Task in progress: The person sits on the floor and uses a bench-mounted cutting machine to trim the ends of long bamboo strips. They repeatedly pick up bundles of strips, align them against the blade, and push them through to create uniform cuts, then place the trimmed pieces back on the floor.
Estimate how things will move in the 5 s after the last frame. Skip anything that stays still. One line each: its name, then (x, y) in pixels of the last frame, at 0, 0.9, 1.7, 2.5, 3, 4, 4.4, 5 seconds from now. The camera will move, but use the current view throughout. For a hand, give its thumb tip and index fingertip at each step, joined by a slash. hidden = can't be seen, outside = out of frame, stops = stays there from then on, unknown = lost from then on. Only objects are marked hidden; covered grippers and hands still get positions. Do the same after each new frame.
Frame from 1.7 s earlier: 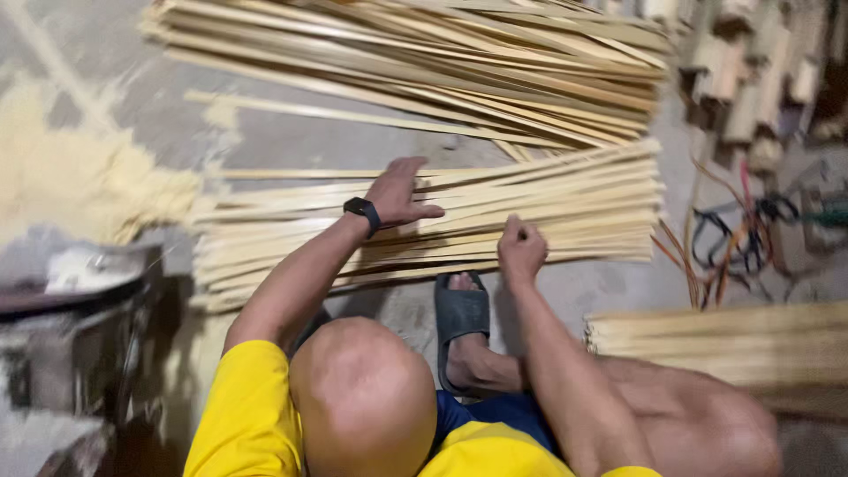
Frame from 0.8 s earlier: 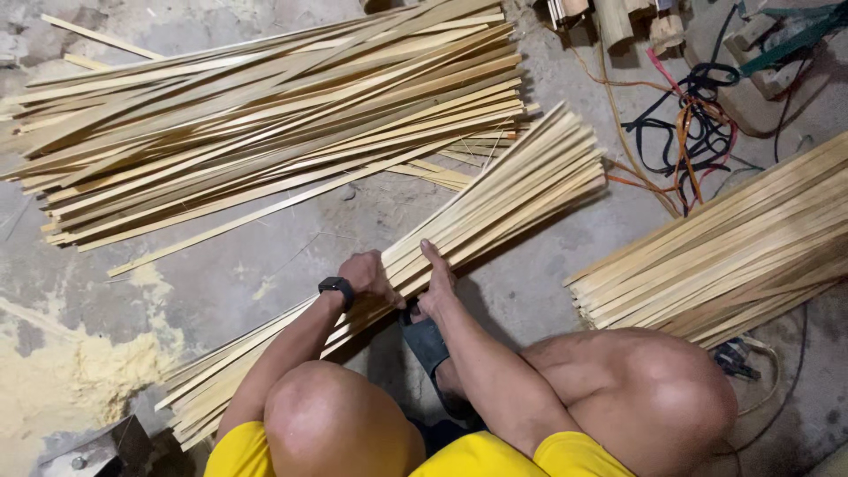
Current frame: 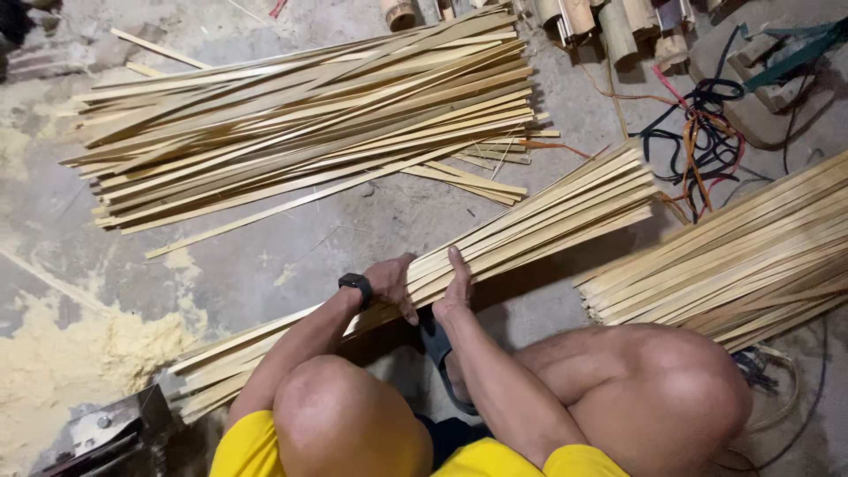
bundle of pale bamboo strips: (421, 278) (106, 370) outside (835, 225) (790, 209) hidden hidden hidden
left hand: (409, 310)/(412, 272) (203, 350)/(98, 345) (725, 354)/(759, 237) (664, 303)/(668, 243) (650, 302)/(663, 257) (393, 205)/(387, 204) (367, 178)/(367, 193) (352, 161)/(361, 182)

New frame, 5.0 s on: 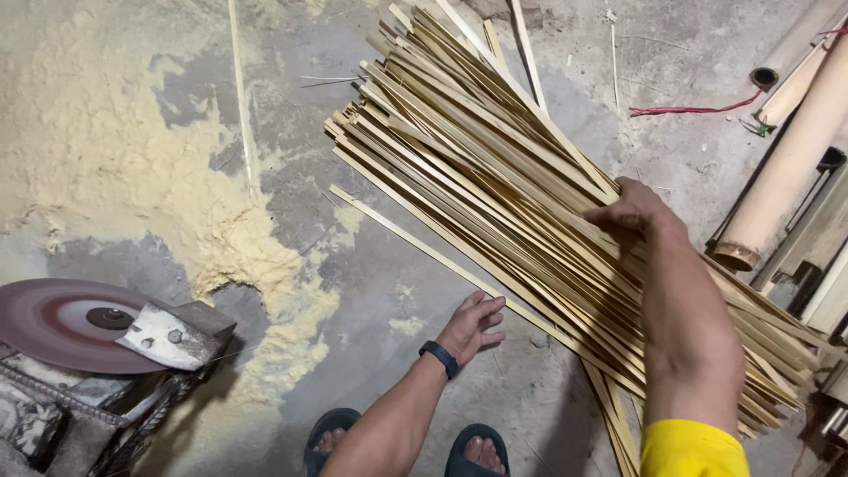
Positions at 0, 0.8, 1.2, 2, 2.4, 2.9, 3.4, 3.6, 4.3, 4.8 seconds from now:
small bundle of bamboo strips: (583, 219) (574, 230) (568, 229) (493, 411) outside outside outside outside outside outside
left hand: (498, 301)/(481, 294) (505, 273)/(478, 246) (502, 257)/(476, 231) (449, 383)/(444, 342) outside outside outside outside outside outside
right hand: (584, 217)/(604, 196) (563, 269)/(581, 228) (570, 263)/(588, 236) (548, 455)/(548, 439) outside unknown

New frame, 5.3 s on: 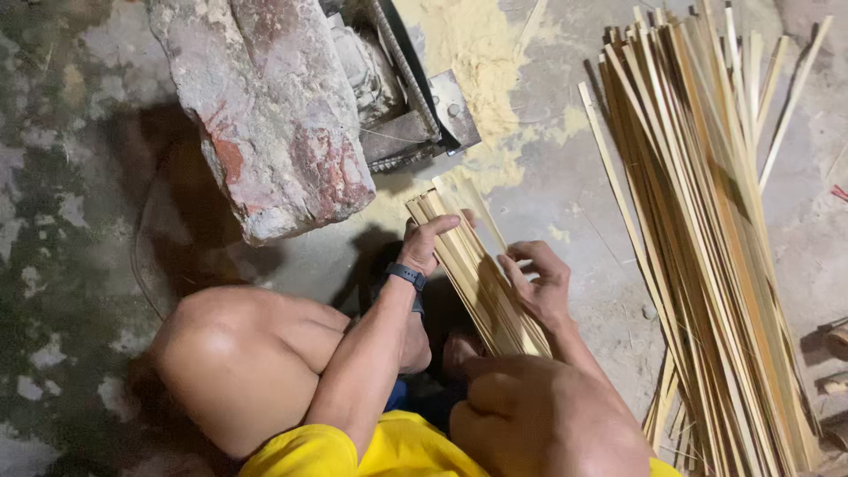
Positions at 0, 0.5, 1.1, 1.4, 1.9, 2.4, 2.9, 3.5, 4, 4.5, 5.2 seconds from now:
small bundle of bamboo strips: (488, 294) (483, 281) (487, 271) stops
thin bamboo strip: (514, 265) (499, 229) (519, 228) (564, 267) (564, 267) (564, 267) (564, 267) (564, 267) (564, 267) hidden hidden
thin bamboo strip: hidden hidden hidden (507, 231) (493, 210) hidden hidden hidden hidden hidden hidden
thin bamboo strip: hidden hidden hidden hidden hidden (505, 230) (493, 211) hidden hidden hidden hidden
left hand: (454, 222)/(462, 214) (448, 207)/(456, 202) (448, 202)/(450, 198) (451, 200)/(455, 195) (452, 203)/(452, 193) (454, 203)/(458, 198) (449, 206)/(449, 198) (451, 201)/(452, 197) (452, 203)/(452, 197) (457, 199)/(458, 191) (458, 196)/(459, 193)
right hand: (502, 258)/(504, 247) (482, 205)/(479, 185) (498, 204)/(495, 185) (497, 222)/(493, 211) (470, 188)/(467, 168) (493, 217)/(490, 209) (474, 189)/(470, 167) (482, 221)/(478, 214) (472, 197)/(469, 161) (493, 217)/(488, 198) (489, 225)/(487, 211)

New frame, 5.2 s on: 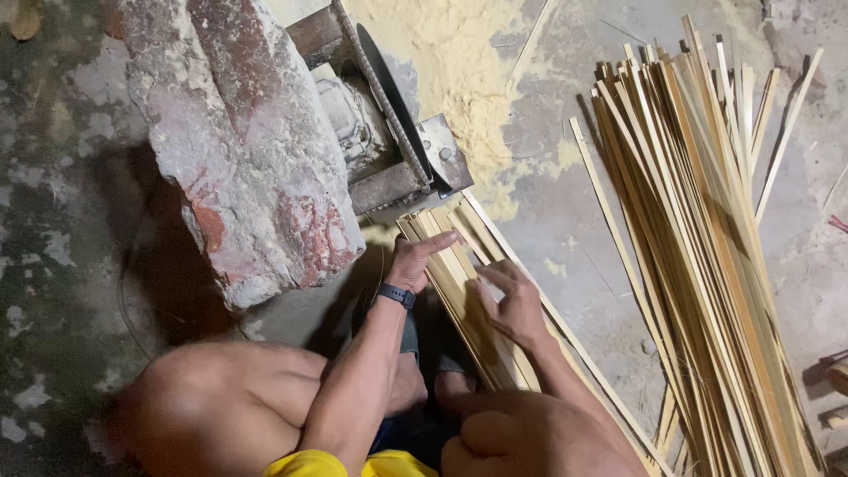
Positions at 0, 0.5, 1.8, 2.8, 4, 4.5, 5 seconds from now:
left hand: (450, 239)/(452, 234) (435, 251)/(439, 238) (442, 241)/(442, 234) stops
right hand: (482, 274)/(481, 260) (459, 239)/(458, 210) (469, 244)/(465, 219) (477, 266)/(478, 249) (483, 273)/(480, 262) (458, 236)/(453, 216) (476, 270)/(469, 253)

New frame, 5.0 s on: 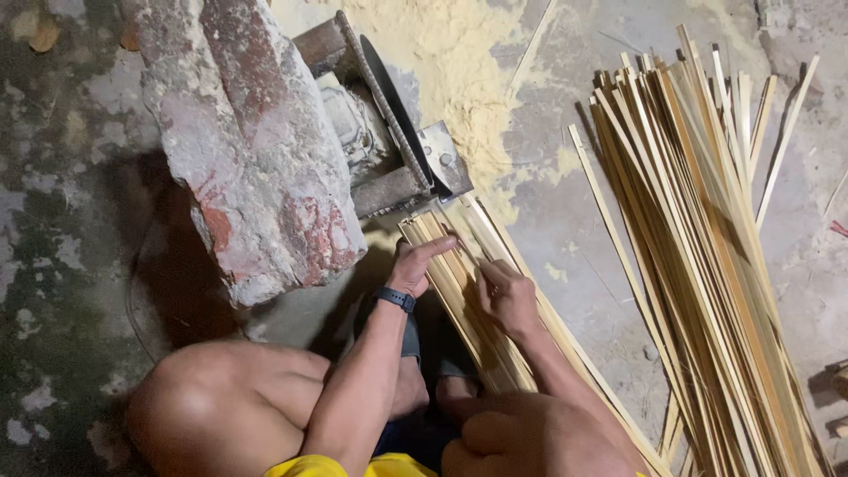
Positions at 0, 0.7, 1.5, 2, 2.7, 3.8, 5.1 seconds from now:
right hand: (483, 272)/(476, 255) (485, 276)/(484, 260) (477, 281)/(484, 261) (493, 271)/(487, 246) (487, 276)/(484, 253) (481, 251)/(477, 231) (486, 262)/(485, 241)

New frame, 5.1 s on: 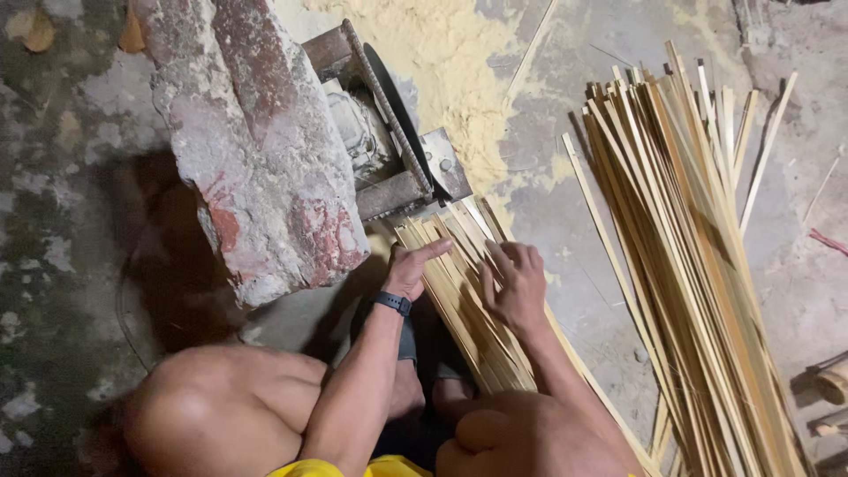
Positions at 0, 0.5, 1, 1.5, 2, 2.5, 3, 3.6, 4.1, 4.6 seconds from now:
right hand: (483, 265)/(482, 244) (459, 245)/(456, 224) (479, 267)/(474, 268) (478, 261)/(478, 247) (492, 286)/(490, 279) (483, 287)/(482, 280) (477, 250)/(473, 263) (483, 274)/(487, 261) (467, 257)/(467, 246) (476, 286)/(478, 274)

